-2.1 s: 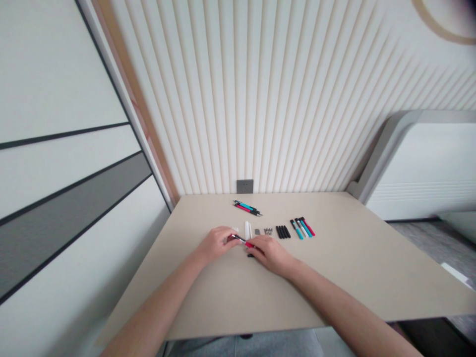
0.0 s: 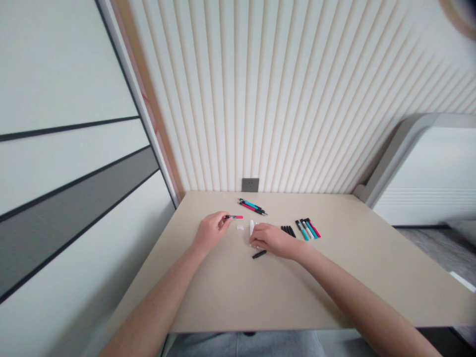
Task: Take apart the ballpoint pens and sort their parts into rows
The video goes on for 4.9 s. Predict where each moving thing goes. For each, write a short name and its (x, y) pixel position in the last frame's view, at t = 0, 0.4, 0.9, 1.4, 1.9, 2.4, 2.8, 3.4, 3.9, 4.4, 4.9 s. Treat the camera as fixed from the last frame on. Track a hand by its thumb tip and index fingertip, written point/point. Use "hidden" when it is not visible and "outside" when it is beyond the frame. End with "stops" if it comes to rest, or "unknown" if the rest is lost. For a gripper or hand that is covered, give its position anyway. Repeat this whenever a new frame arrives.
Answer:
red pen barrel: (234, 217) (230, 215) (230, 216) (237, 220) (293, 208) (321, 214) (321, 222) (317, 225) stops
small white plastic pen part: hidden hidden hidden hidden (343, 296) (343, 296) (343, 296) (343, 296) (343, 296) (299, 265) (267, 243)
left hand: (231, 219)/(230, 218) (228, 218)/(227, 217) (229, 218)/(228, 217) (235, 222)/(235, 219) (233, 228)/(237, 222) (233, 227)/(236, 221) (235, 227)/(238, 222) (235, 227)/(238, 222) (235, 226)/(239, 221) (241, 229)/(245, 221) (244, 228)/(246, 228)
right hand: (253, 242)/(252, 246) (247, 227)/(248, 229) (245, 229)/(243, 228) (243, 225)/(240, 222) (290, 213)/(288, 211) (319, 216)/(316, 215) (321, 226)/(320, 224) (319, 225)/(315, 225) (352, 284)/(344, 279) (335, 291)/(337, 297) (254, 232)/(252, 234)

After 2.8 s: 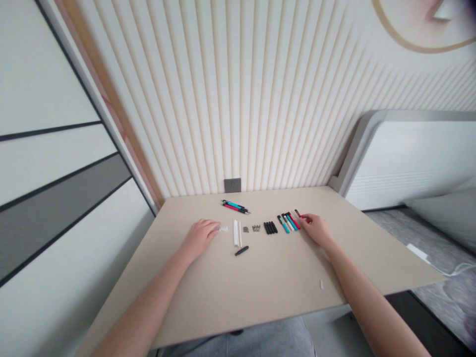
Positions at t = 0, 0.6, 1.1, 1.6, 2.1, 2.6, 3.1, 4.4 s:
small white plastic pen part: (321, 285) (321, 285) (321, 285) (282, 261) (251, 243) (226, 229) stops
left hand: (218, 230)/(222, 225) (219, 230)/(222, 225) (219, 230)/(223, 224) (224, 232)/(228, 223) (227, 231)/(231, 230) (223, 234)/(226, 224) (224, 232)/(227, 226) (219, 232)/(225, 229)
right hand: (301, 219)/(300, 218) (299, 219)/(296, 219) (327, 270)/(321, 266) (313, 279)/(315, 284) (237, 233)/(235, 236) (233, 230)/(227, 230) (229, 234)/(225, 231) (228, 232)/(223, 231)

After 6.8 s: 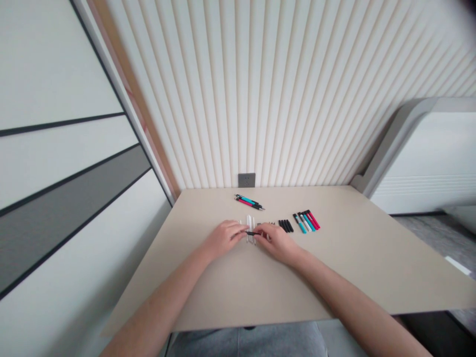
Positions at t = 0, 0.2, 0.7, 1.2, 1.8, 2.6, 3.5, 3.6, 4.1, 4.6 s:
black pen grip: (253, 233) (253, 233) (252, 231) (251, 231) (251, 234) (297, 218) (294, 224) stops
right hand: (257, 237)/(254, 236) (256, 236)/(253, 232) (256, 234)/(253, 230) (255, 235)/(255, 232) (255, 236)/(255, 235) (297, 220)/(293, 216) stops

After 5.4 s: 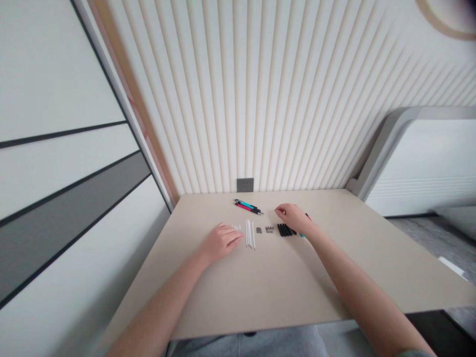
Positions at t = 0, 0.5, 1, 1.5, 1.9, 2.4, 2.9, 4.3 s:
turquoise pen barrel: (245, 205) (245, 205) (246, 205) (230, 217) (223, 215) (227, 217) (242, 228) (249, 230)
black pen grip: (255, 209) (255, 209) (257, 208) (245, 214) (235, 209) (239, 213) (258, 227) (264, 229)
silver pen tip: hidden hidden hidden hidden (242, 207) (245, 211) hidden (272, 227)
left hand: (240, 239)/(243, 240) (240, 238)/(242, 239) (238, 234)/(241, 234) (227, 220)/(228, 209) (222, 218)/(221, 217) (225, 220)/(226, 219) (238, 232)/(241, 228) (238, 235)/(242, 233)
right hand: (277, 212)/(276, 215) (262, 214)/(263, 214) (265, 209)/(265, 211) (254, 212)/(253, 215) (258, 213)/(255, 211) (258, 211)/(259, 211) (265, 225)/(261, 229) (272, 225)/(272, 234)

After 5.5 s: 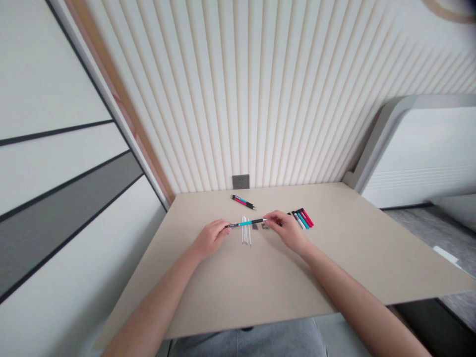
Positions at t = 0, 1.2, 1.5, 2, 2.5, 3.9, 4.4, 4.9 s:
black pen grip: (257, 221) (252, 217) (252, 217) (253, 218) (254, 220) (259, 228) stops
right hand: (266, 221)/(264, 221) (276, 218)/(270, 216) (275, 225)/(269, 216) (272, 226)/(266, 219) (271, 227)/(266, 220) (262, 229)/(264, 230) (261, 235)/(258, 232) (261, 232)/(262, 232)

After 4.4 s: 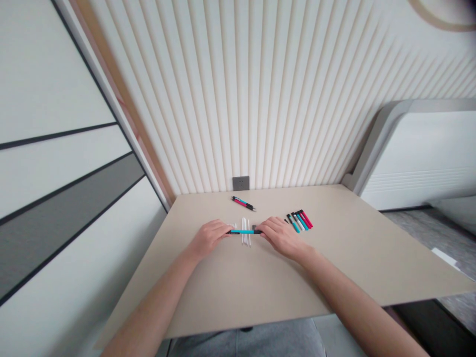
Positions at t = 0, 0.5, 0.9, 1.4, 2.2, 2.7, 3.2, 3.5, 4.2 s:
turquoise pen barrel: (242, 232) (241, 231) (241, 229) (241, 229) (242, 231) (240, 229) (233, 222) (237, 226) (244, 233)
black pen grip: (258, 232) (258, 230) (258, 228) (259, 228) (261, 231) (262, 232) (269, 231) (266, 232) (262, 238)
left hand: (231, 236)/(235, 232) (231, 235)/(231, 237) (230, 233)/(233, 230) (230, 234)/(234, 229) (231, 235)/(236, 230) (229, 232)/(233, 228) (224, 227)/(228, 226) (227, 229)/(233, 227) (235, 237)/(240, 232)

